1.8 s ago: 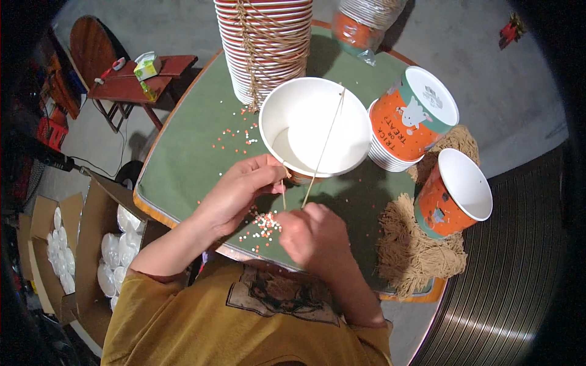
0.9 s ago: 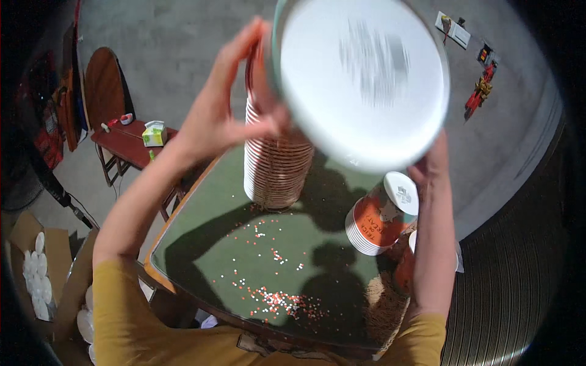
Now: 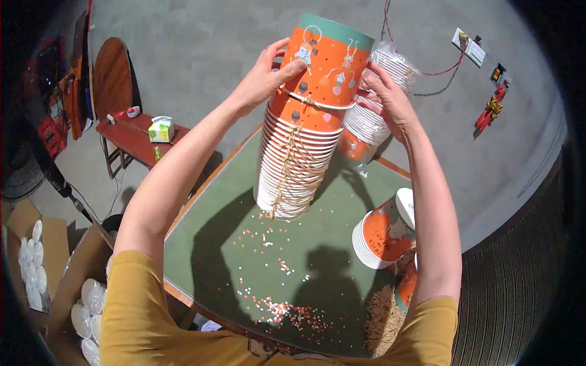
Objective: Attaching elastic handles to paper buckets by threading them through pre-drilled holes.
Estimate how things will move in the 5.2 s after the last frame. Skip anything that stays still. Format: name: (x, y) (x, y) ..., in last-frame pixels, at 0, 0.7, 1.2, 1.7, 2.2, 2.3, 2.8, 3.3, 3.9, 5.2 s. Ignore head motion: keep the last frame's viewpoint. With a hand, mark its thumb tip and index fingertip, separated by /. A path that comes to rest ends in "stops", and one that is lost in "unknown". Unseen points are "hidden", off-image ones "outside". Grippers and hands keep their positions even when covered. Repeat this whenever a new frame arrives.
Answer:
orange Halloween paper bucket: (326, 62) (315, 97) stops
orange Halloween paper bucket: (407, 284) (407, 284) (427, 285) (370, 285) (345, 274) (344, 274) (341, 270) (341, 270) (341, 270) (325, 263)
tan string handle: hidden hidden hidden hidden hidden hidden (367, 336) (312, 337) (347, 333) (345, 293)
left hand: (304, 63)/(289, 42) (268, 152)/(269, 132) (350, 291)/(366, 278) (330, 288)/(349, 287) (307, 290)/(329, 287) (307, 291)/(328, 286) (307, 344)/(323, 319) (302, 339)/(303, 336) (334, 334)/(341, 328) (315, 277)/(327, 259)
right hand: (365, 72)/(366, 65) (407, 185)/(408, 169) (420, 295)/(423, 293) (414, 322)/(416, 314) (384, 338)/(385, 333) (383, 336)/(385, 332) (317, 346)/(321, 341) (319, 345)/(326, 327) (342, 339)/(347, 333) (346, 296)/(350, 294)

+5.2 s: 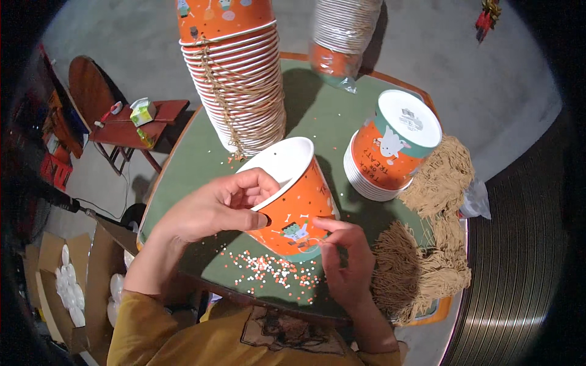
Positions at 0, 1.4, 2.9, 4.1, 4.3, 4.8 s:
orange Halloween paper bucket: (288, 201) (265, 210) (288, 194) (282, 194) stops
tan string handle: (320, 241) (301, 240) hidden (304, 215) (305, 216) (310, 225)
left hand: (265, 223)/(279, 197) (223, 204)/(243, 178) (254, 196)/(259, 188) (282, 222)/(290, 206) (286, 228)/(296, 212) (303, 229)/(311, 224)
right hand: (324, 244)/(327, 242) (307, 245)/(307, 244) (343, 203)/(342, 194) (307, 224)/(316, 220) (310, 225)/(319, 222) (316, 234)/(327, 231)

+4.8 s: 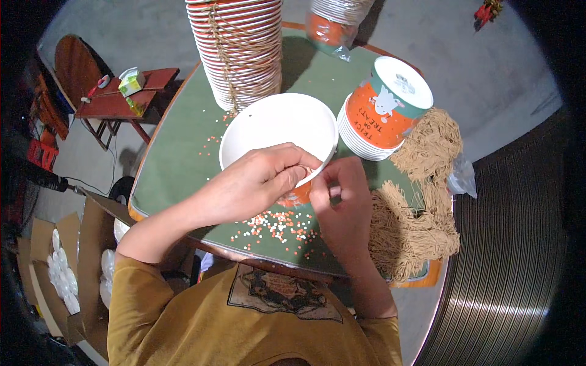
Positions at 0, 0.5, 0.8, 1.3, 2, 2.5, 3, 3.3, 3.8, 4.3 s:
orange Halloween paper bucket: (279, 145) (297, 145) stops
tan string handle: (311, 171) (333, 171) (338, 160) (351, 181) (356, 169) (329, 177) (351, 172) stops
left hand: (306, 173)/(312, 171) (319, 161)/(316, 159) (335, 162)/(339, 152) (341, 164)/(345, 167) (350, 173)/(343, 180) (342, 171)/(346, 170) (341, 172)/(343, 163) (339, 172)/(342, 162) (336, 168)/(336, 164) (338, 171)/(338, 167)
right hand: (317, 182)/(328, 178) (343, 172)/(348, 168) (341, 167)/(342, 165) (360, 169)/(357, 165) (365, 169)/(364, 166) (339, 183)/(345, 179) (356, 174)/(359, 168) (344, 177)/(352, 174) (342, 179)/(351, 175) (347, 180)/(352, 177)

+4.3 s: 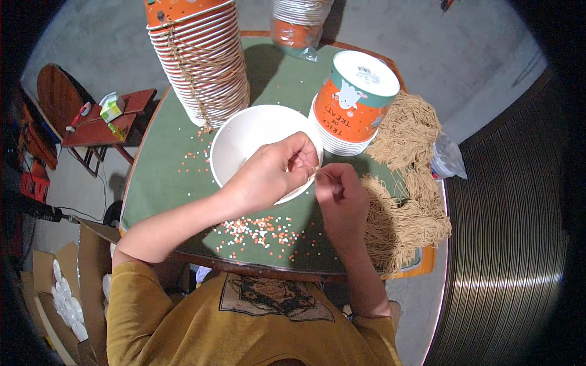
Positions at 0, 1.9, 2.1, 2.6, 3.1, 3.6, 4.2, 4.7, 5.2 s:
orange Halloween paper bucket: (266, 152) (266, 152) (266, 152) (266, 152) (266, 152) (253, 140) (247, 135) (234, 158) (231, 160)
tan string handle: (317, 171) (311, 186) (309, 187) (273, 220) (264, 232) (243, 234) (275, 219) (284, 154) (309, 159)
left hand: (307, 172)/(306, 168) (302, 173)/(306, 165) (307, 179)/(306, 168) (239, 199)/(238, 187) (262, 203)/(272, 210) (239, 181)/(253, 186) (283, 189)/(274, 163) (190, 143)/(187, 136) (287, 227)/(287, 228)
right hand: (317, 179)/(323, 175) (313, 195)/(316, 195) (307, 197)/(309, 198) (274, 238)/(267, 240) (261, 255)/(259, 254) (247, 259)/(248, 257) (338, 253)/(337, 240) (354, 151)/(340, 144) (348, 161)/(334, 155)

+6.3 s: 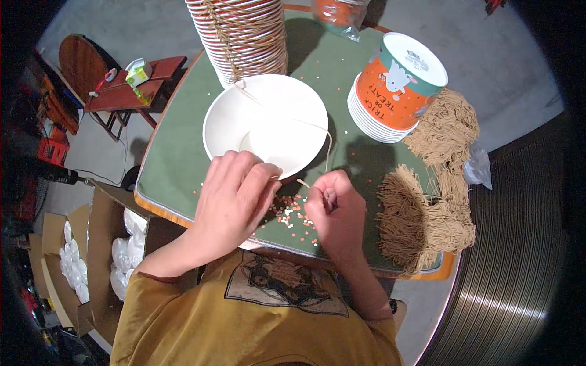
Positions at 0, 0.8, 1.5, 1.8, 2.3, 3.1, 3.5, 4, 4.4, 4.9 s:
tan string handle: (328, 137) (322, 124) (308, 122) (319, 129) (311, 145) (320, 126) (322, 145) (318, 152) (316, 153) (322, 158)
left hand: (274, 188)/(274, 172) (283, 186)/(285, 167) (296, 165)/(289, 161) (300, 143)/(301, 153) (306, 153)/(309, 156) (317, 156)/(316, 161) (315, 157)/(318, 159) (311, 159)/(317, 154) (306, 160)/(313, 151) (320, 160)/(328, 146)
right hand: (308, 198)/(316, 194) (299, 186)/(309, 183) (307, 181)/(313, 176) (325, 174)/(329, 167) (323, 170)/(322, 153) (329, 155)/(337, 143) (317, 171)/(327, 161) (320, 171)/(321, 166) (325, 169)/(329, 156) (322, 170)/(332, 148)

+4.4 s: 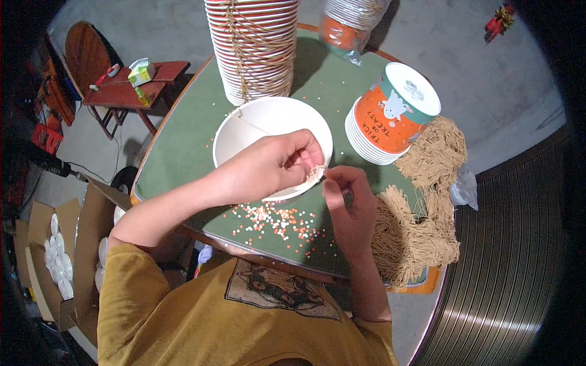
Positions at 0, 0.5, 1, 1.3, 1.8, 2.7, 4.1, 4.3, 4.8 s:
left hand: (308, 177)/(316, 170) (322, 178)/(330, 166) (314, 176)/(327, 163) (311, 178)/(329, 163) (309, 171)/(323, 159) (307, 185)/(305, 177) (313, 183)/(312, 161) stops
right hand: (324, 186)/(329, 175) (322, 187)/(332, 168) (323, 176)/(325, 175) (322, 176)/(324, 175) (320, 180)/(323, 177) (316, 189)/(324, 182) (325, 197)/(326, 184) (325, 200)/(324, 184) (322, 192)/(331, 185)

